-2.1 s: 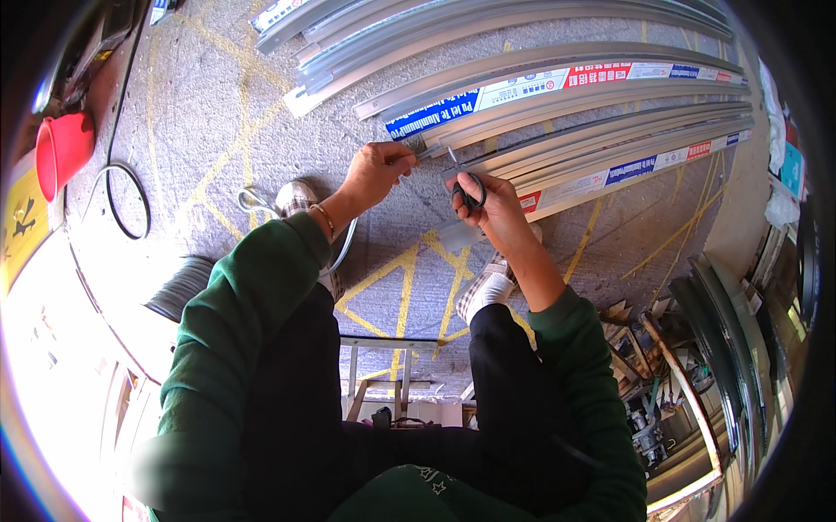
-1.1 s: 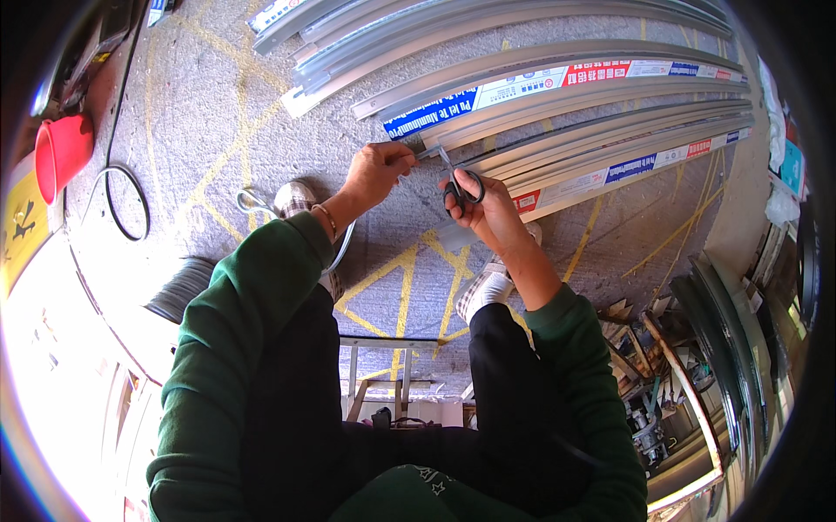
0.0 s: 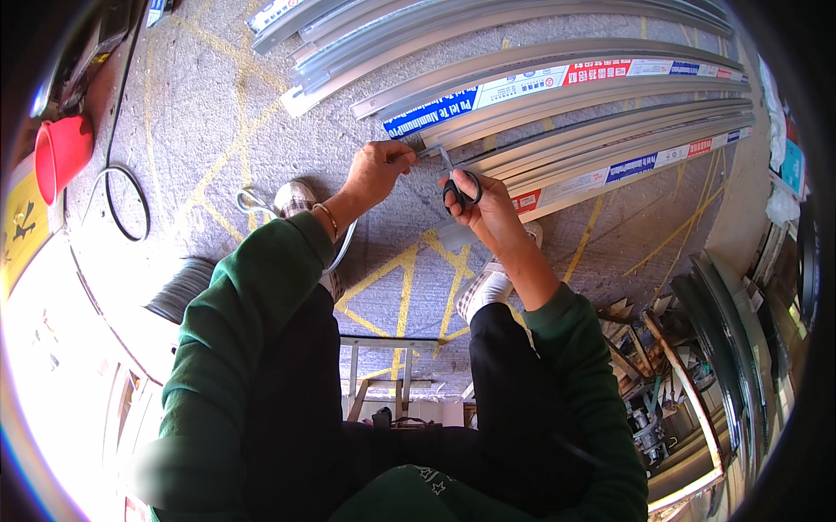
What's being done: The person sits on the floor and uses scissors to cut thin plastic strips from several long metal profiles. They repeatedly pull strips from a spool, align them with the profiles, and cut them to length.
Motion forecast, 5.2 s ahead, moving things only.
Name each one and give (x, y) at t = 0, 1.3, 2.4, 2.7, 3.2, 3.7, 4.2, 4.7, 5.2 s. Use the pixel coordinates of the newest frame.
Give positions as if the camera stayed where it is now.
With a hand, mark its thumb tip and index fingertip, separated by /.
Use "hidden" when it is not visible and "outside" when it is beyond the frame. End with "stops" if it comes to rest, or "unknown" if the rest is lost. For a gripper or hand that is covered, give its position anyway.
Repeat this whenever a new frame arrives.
black-handled scissors: hidden (466, 182) (465, 183) (465, 182) (462, 184) (510, 157) (566, 128) (490, 175) (477, 175)
long grey sealing strip: (349, 241) (351, 244) (358, 244) (360, 244) (354, 240) (411, 156) (360, 191) (260, 182) (261, 197)
left hand: (411, 158)/(414, 160) (421, 155)/(423, 157) (425, 158)/(425, 161) (426, 157)/(426, 161) (426, 153)/(423, 157) (426, 154)/(415, 156) (370, 204)/(372, 194) (179, 252)/(188, 262) (279, 247)/(276, 247)

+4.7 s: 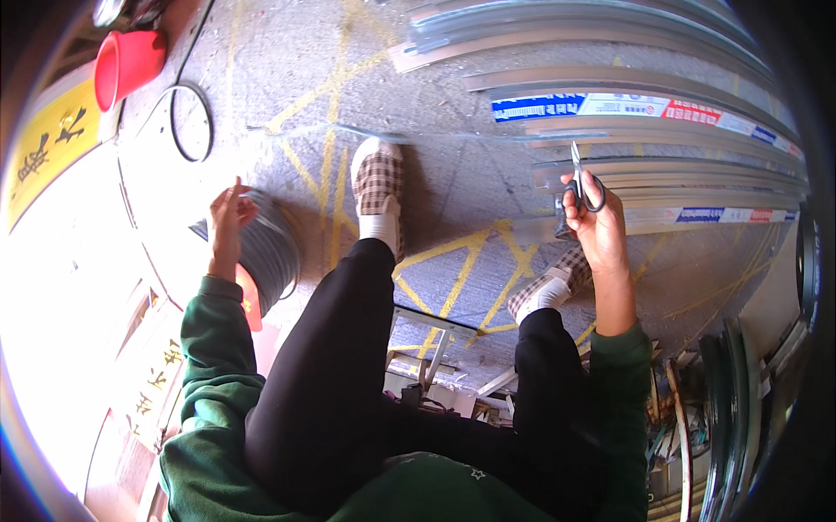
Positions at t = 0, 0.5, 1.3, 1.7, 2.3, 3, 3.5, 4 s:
black-handled scissors: (581, 183) (568, 179) (673, 168) (697, 162) (685, 169) (656, 184) (633, 189) (622, 191)
long grey sealing strip: (342, 129) (343, 143) (371, 199) (371, 240) (268, 176) (409, 137) (405, 203) (326, 167)
spool of grey strip with red label: (256, 258) (256, 258) (256, 258) (256, 258) (213, 243) (243, 222) (254, 226) (211, 242)
left hand: (240, 179)/(246, 192) (350, 198)/(346, 197) (328, 219)/(316, 213) (279, 326)/(276, 327) (122, 212)/(134, 193) (333, 198)/(332, 168) (299, 335)/(300, 334) (170, 197)/(107, 158)
right hand: (591, 173)/(568, 179) (579, 170)/(556, 178) (681, 155)/(670, 150) (704, 151)/(694, 147) (694, 161)/(674, 152) (669, 178)/(644, 167) (646, 182)/(620, 175) (636, 184)/(610, 177)

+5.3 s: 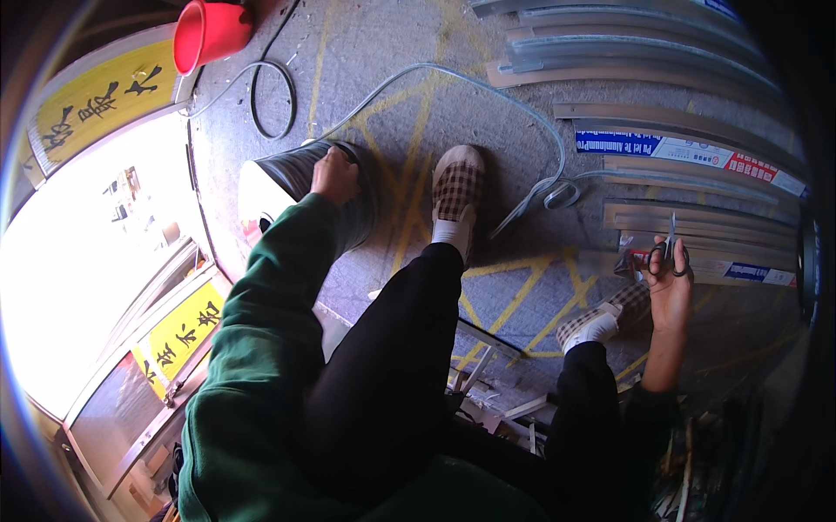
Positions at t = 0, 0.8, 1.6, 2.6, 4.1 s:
black-handled scissors: (670, 248) (660, 249) (663, 252) (638, 224) (670, 210)
long grey sealing strip: (470, 78) (451, 74) (446, 234) (522, 108) (540, 121)
left hand: (354, 164)/(347, 168) (286, 160)/(289, 144) (206, 273)/(205, 271) (573, 209)/(623, 201) (559, 189)/(562, 170)
right hand: (684, 243)/(662, 237) (673, 244)/(652, 239) (675, 245)/(653, 241) (648, 217)/(625, 221) (685, 207)/(661, 211)

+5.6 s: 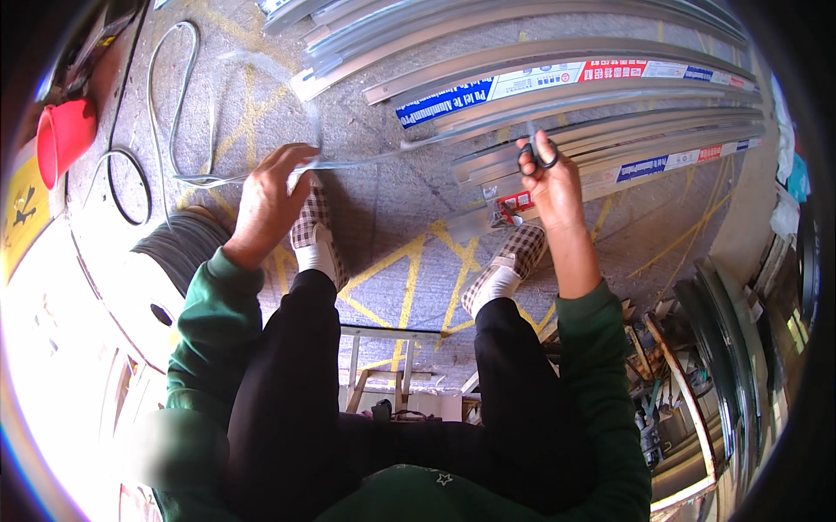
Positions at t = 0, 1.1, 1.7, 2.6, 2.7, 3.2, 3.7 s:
black-handled scissors: (537, 147) (508, 151) (531, 154) (522, 160) (520, 157) (535, 149) (589, 126)
long grey sealing strip: (311, 166) (274, 185) (307, 162) (315, 131) (312, 152) (309, 174) (369, 168)
left hand: (304, 173)/(314, 150) (252, 194)/(257, 192) (313, 202)/(309, 173) (418, 167)/(422, 146) (413, 161)/(409, 152) (393, 155)/(394, 162) (374, 171)/(357, 177)
right hand: (544, 134)/(524, 142) (515, 139)/(491, 155) (539, 128)/(520, 139) (537, 146)/(510, 159) (535, 144)/(507, 157) (542, 134)/(521, 145) (597, 112)/(579, 120)

